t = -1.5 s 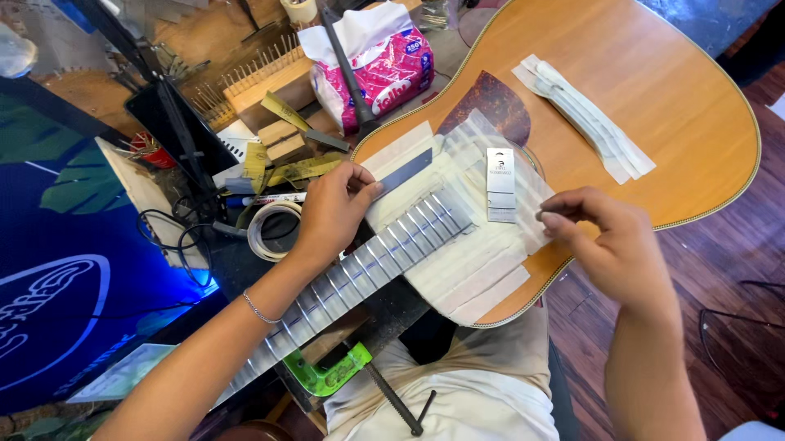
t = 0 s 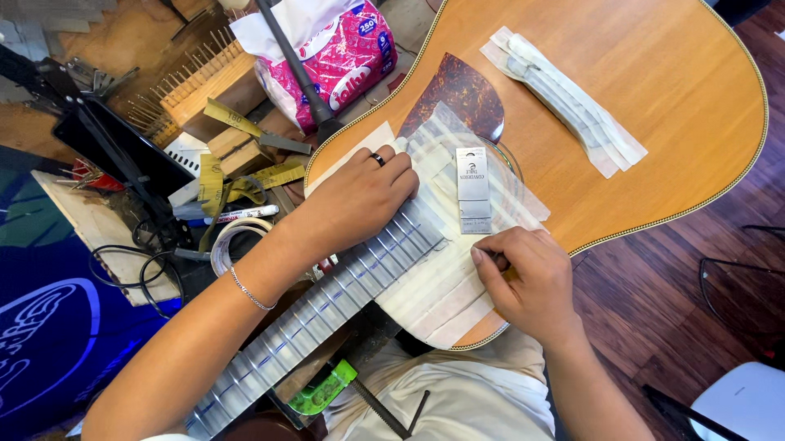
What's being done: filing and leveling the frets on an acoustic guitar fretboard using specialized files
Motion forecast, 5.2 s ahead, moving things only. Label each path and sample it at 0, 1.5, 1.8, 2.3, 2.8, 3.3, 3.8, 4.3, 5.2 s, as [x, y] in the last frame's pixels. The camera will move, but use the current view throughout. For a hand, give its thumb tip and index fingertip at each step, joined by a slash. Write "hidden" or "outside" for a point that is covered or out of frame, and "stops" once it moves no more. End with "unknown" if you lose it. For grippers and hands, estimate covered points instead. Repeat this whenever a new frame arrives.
left hand: [410, 190]/[403, 187] [403, 194]/[401, 188] [407, 198]/[396, 190] [398, 189]/[393, 183] [402, 200]/[391, 200] [404, 205]/[394, 201] [404, 204]/[394, 202] [398, 205]/[400, 191] [404, 209]/[410, 199]

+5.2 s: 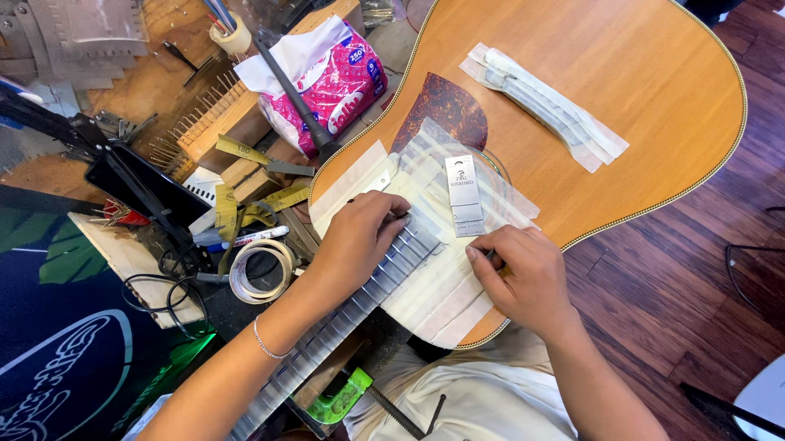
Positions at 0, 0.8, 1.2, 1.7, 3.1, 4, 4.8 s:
left hand: [400, 220]/[405, 211] [391, 217]/[401, 211] [401, 211]/[394, 203] [407, 222]/[395, 226] [394, 205]/[391, 214] stops
right hand: [471, 250]/[473, 248] [471, 251]/[473, 248] [471, 252]/[473, 250] [470, 253]/[471, 249] [452, 251]/[446, 252] [435, 244]/[424, 230] [439, 253]/[431, 250]

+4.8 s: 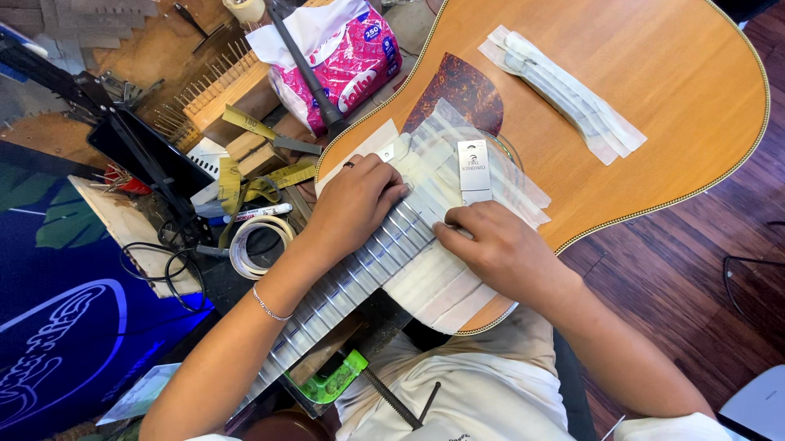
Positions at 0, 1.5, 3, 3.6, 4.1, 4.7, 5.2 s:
right hand: [447, 235]/[439, 232] [450, 238]/[443, 237] [448, 239]/[442, 236] [449, 238]/[442, 235] [456, 226]/[465, 232] [436, 214]/[469, 224] [416, 195]/[439, 203]

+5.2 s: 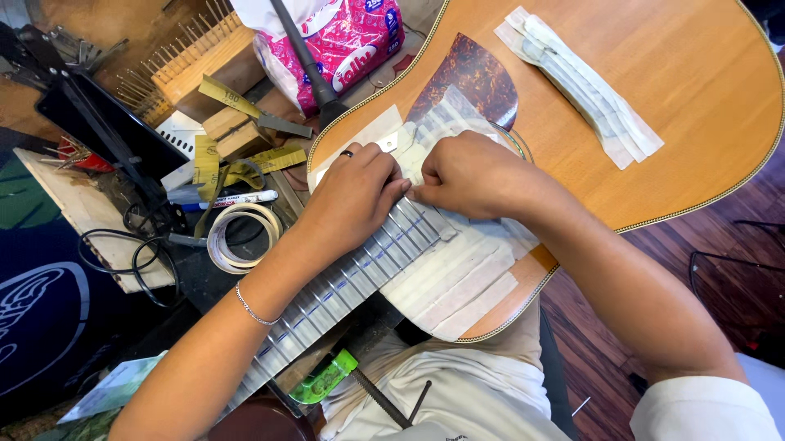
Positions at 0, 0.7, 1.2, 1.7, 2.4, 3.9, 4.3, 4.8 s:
snap-off utility knife blade: [386, 143] [386, 143] [386, 143] [386, 143] [386, 143] [386, 143] [386, 143] [374, 153]
left hand: [403, 184]/[392, 183] [406, 184]/[393, 184] [407, 184]/[394, 183] [408, 183]/[397, 183] [405, 183]/[395, 182] [392, 162]/[383, 156] [363, 172]/[351, 149] [357, 169]/[352, 158]
right hand: [419, 191]/[443, 200] [420, 186]/[445, 194] [439, 204]/[468, 211] [462, 229]/[496, 238] [449, 225]/[486, 232] [496, 244]/[532, 257] [464, 225]/[483, 240] [439, 228]/[451, 236]

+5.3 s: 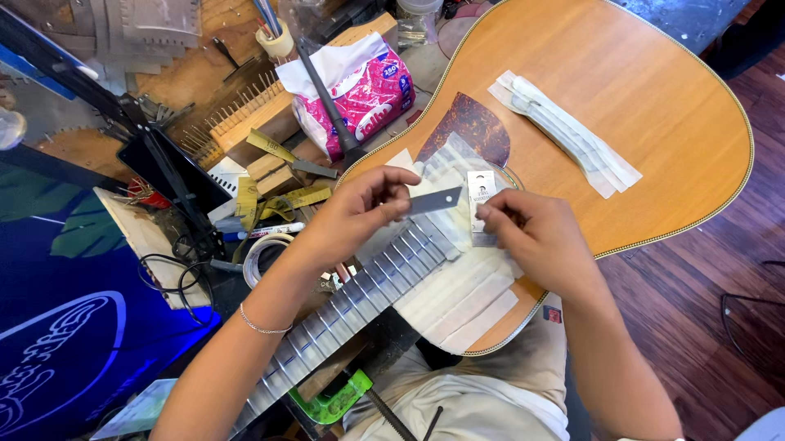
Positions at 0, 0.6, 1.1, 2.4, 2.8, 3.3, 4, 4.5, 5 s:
snap-off utility knife blade: [429, 202] [443, 215] [449, 225] [438, 222] [437, 222] [438, 225] [461, 251] [470, 262] [470, 264]
left hand: [407, 206]/[416, 183] [436, 226]/[441, 206] [445, 227]/[445, 209] [405, 205]/[409, 195] stops
right hand: [485, 212]/[478, 221] [446, 228]/[437, 202] [444, 239]/[441, 238] [459, 241]/[446, 222] [460, 242]/[445, 226] [462, 249]/[445, 226] [491, 275]/[471, 251] [500, 286]/[479, 262] [502, 288]/[480, 263]

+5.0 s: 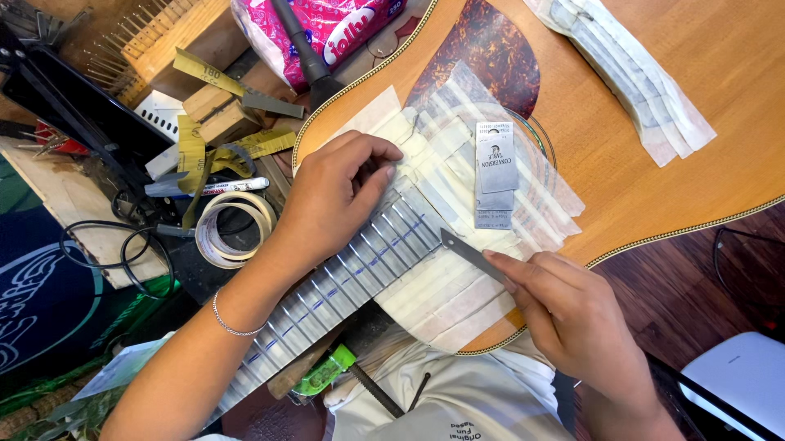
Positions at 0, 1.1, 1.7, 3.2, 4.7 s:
snap-off utility knife blade: [473, 256] [476, 261] [482, 257] [483, 257] [442, 203]
left hand: [387, 170]/[397, 160] [389, 171]/[398, 163] [439, 257]/[436, 241] [452, 252]/[435, 230] [387, 205]/[375, 205]
right hand: [512, 286]/[487, 253] [513, 284]/[488, 260] [517, 279]/[497, 255] [517, 280]/[499, 256] [475, 223]/[455, 201]

